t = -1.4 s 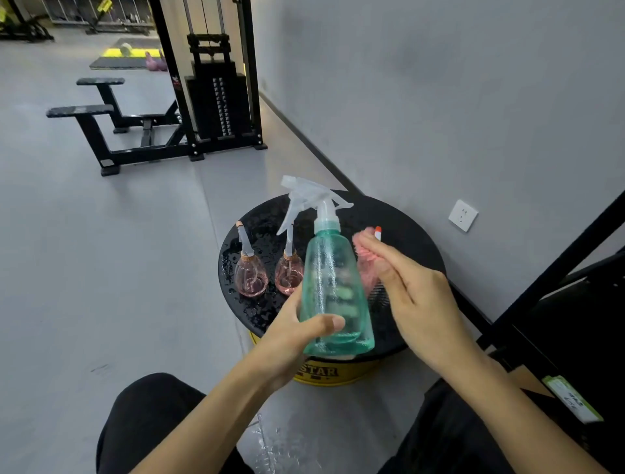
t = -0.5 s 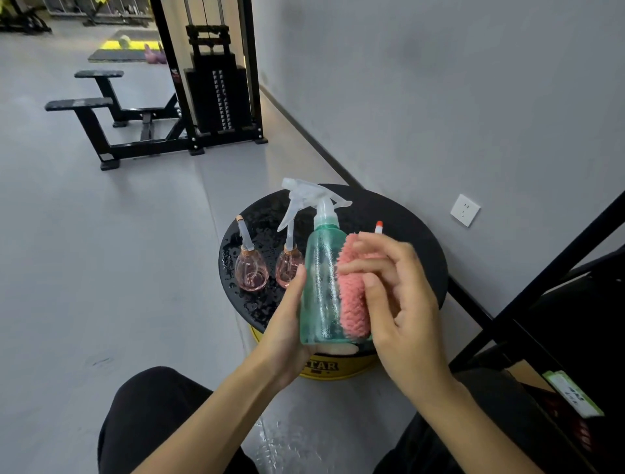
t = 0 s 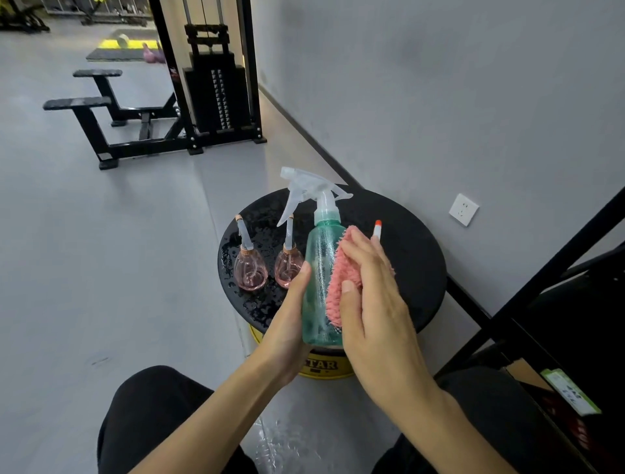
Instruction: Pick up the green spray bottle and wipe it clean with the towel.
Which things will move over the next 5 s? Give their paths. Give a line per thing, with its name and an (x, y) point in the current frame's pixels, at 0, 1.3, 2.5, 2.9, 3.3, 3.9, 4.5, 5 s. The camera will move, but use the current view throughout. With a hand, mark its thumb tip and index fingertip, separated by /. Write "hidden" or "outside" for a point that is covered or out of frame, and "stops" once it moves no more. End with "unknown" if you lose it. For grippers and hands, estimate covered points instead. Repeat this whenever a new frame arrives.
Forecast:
green spray bottle: (323, 266) (322, 266) (322, 264) (326, 266) (317, 263) (321, 271) (326, 272) (331, 318)
pink towel: (345, 276) (342, 261) (340, 264) (344, 245) (339, 287) (342, 273) (346, 266) (359, 240)
left hand: (313, 266)/(347, 263) (308, 256)/(348, 258) (315, 251)/(352, 254) (315, 255)/(355, 262) (308, 256)/(353, 260) (313, 260)/(356, 265) (317, 265)/(358, 275) (321, 272)/(357, 267)
right hand: (347, 279)/(336, 233) (340, 254)/(343, 203) (339, 262)/(338, 211) (344, 240)/(347, 193) (333, 289)/(329, 234) (336, 273)/(340, 218) (339, 267)/(350, 212) (342, 258)/(341, 207)

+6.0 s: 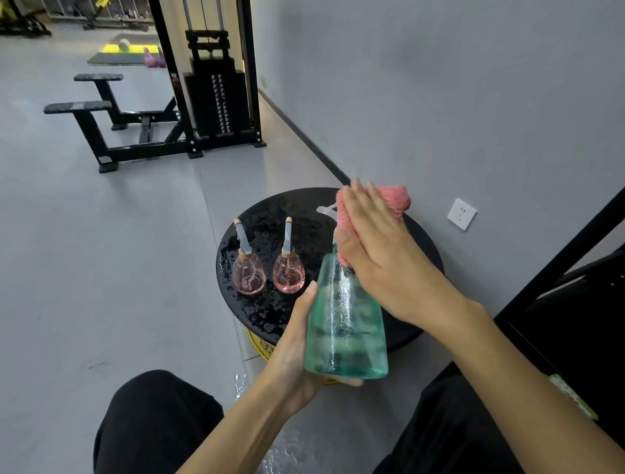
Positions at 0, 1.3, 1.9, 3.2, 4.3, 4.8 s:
green spray bottle: (345, 303) (341, 311) (345, 314) (346, 315) (339, 317) (335, 319)
pink towel: (371, 210) (364, 218) (355, 223) (358, 226) (353, 228) (346, 231)
left hand: (317, 272)/(363, 292) (343, 320)/(368, 312) (354, 333)/(374, 320) (355, 327)/(377, 322) (341, 328)/(369, 330) (338, 325)/(361, 327)
right hand: (337, 229)/(344, 185) (336, 245)/(354, 191) (326, 251)/(332, 196) (345, 253)/(347, 204) (314, 258)/(315, 203) (321, 265)/(312, 217)

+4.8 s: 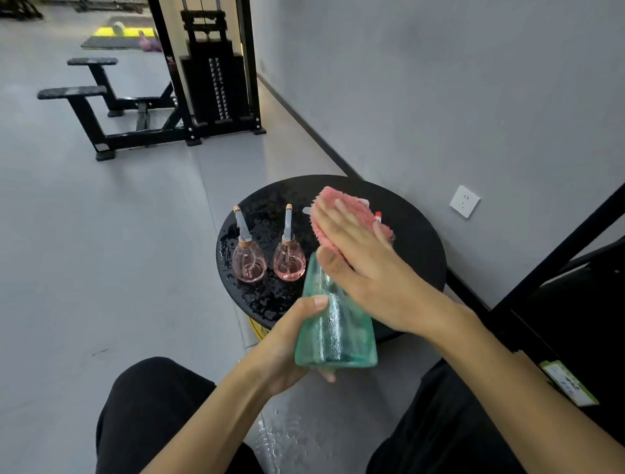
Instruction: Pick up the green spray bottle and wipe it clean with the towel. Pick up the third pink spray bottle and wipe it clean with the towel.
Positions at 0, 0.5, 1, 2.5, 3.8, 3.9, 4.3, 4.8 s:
green spray bottle: (337, 305) (345, 300) (339, 292) (324, 255) (325, 251) stops
pink towel: (349, 215) (358, 213) (357, 213) (343, 292) (373, 292) (374, 292) (394, 296) (408, 289)
left hand: (340, 311)/(363, 313) (349, 312)/(371, 310) (340, 288)/(374, 299) (335, 252)/(336, 247) (332, 269)/(317, 243) (326, 265)/(310, 246) (367, 276)/(357, 254) (387, 277)/(361, 255)
right hand: (322, 249)/(313, 201) (344, 230)/(343, 189) (338, 236)/(329, 200) (338, 292)/(343, 249) (383, 277)/(375, 261) (385, 278)/(376, 261) (406, 280)/(397, 264) (422, 275)/(415, 259)

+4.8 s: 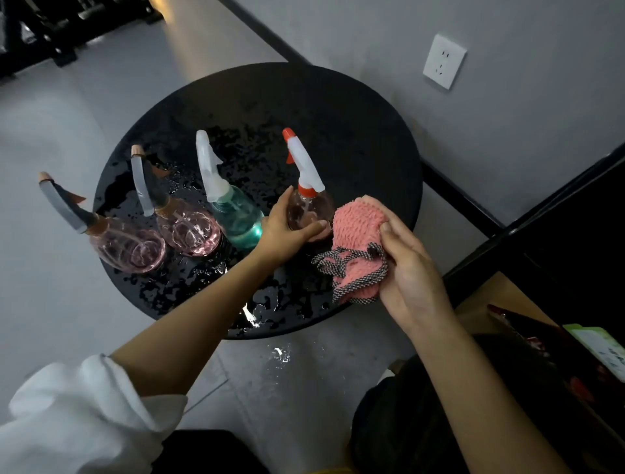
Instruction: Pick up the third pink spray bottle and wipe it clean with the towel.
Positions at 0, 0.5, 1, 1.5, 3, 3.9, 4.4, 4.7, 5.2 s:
pink towel: (355, 251) (359, 249) (356, 247) (359, 235) hidden hidden hidden hidden hidden
pink spray bottle with red and white trigger: (310, 202) (310, 202) (296, 210) (262, 229) outside outside outside outside outside
left hand: (330, 225)/(294, 191) (325, 230)/(307, 196) (308, 220)/(298, 206) (267, 233)/(284, 214) outside/(13, 282) outside outside outside outside
right hand: (376, 223)/(361, 198) (380, 220)/(365, 194) (377, 221)/(360, 195) (390, 207)/(372, 170) unknown

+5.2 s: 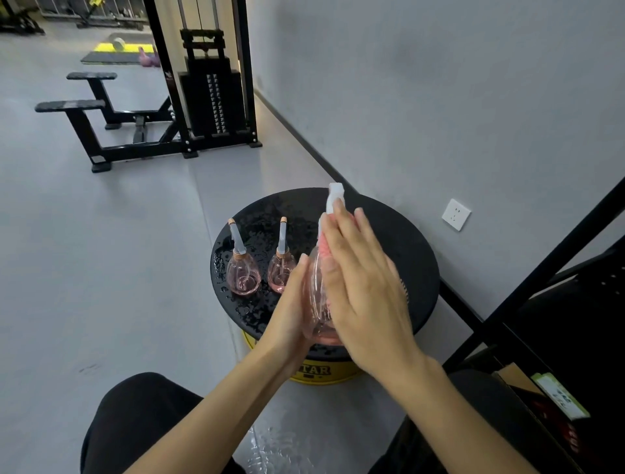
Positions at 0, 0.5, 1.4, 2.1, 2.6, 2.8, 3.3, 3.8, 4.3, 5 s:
pink towel: (325, 249) (330, 259) (319, 298) (330, 266) (329, 275) (329, 296) (323, 281) (354, 211) (344, 226) (354, 218)
pink spray bottle with red and white trigger: (318, 277) (319, 278) (313, 274) (319, 283) (320, 289) (312, 278) (318, 282) (341, 309) (336, 311) (346, 307)
left hand: (309, 254)/(350, 252) (306, 256)/(347, 256) (303, 256)/(341, 259) (306, 262)/(347, 268) (308, 264)/(348, 269) (295, 259)/(338, 267) (304, 261)/(345, 267) (311, 277)/(357, 289) (313, 273)/(356, 282) (313, 279)/(357, 291)
right hand: (326, 251)/(324, 205) (329, 248)/(332, 199) (312, 303)/(316, 245) (325, 251)/(327, 205) (327, 260)/(327, 209) (314, 301)/(328, 239) (321, 288)/(318, 244) (323, 229)/(325, 199) (309, 261)/(324, 198) (326, 228)/(354, 175)

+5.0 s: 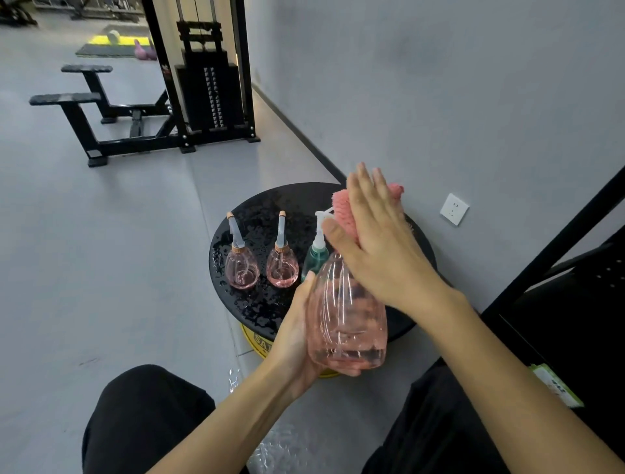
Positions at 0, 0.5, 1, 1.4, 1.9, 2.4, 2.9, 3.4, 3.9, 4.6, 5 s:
pink towel: (353, 209) (343, 223) (344, 217) (340, 214) (326, 290) (322, 300) (317, 315) (316, 312) (317, 304) (324, 313) (321, 301)
pink spray bottle with red and white trigger: (345, 298) (341, 302) (342, 302) (338, 295) (306, 276) (310, 270) (313, 267) (308, 271) (310, 266) (315, 273) (313, 271)
left hand: (312, 270)/(356, 282) (311, 274)/(361, 290) (316, 274)/(363, 295) (315, 275)/(362, 293) (291, 259)/(333, 259) (297, 256)/(337, 263) (297, 255)/(339, 267) (295, 260)/(338, 265) (292, 258)/(332, 259) (300, 260)/(336, 263) (302, 258)/(343, 260)
right hand: (326, 218)/(353, 167) (315, 244)/(338, 181) (325, 240)/(331, 193) (331, 231)/(324, 196) (309, 315)/(308, 251) (313, 318)/(306, 259) (304, 330)/(306, 265) (312, 319)/(319, 258) (318, 303)/(324, 243) (330, 307)/(330, 251) (306, 306)/(324, 240)

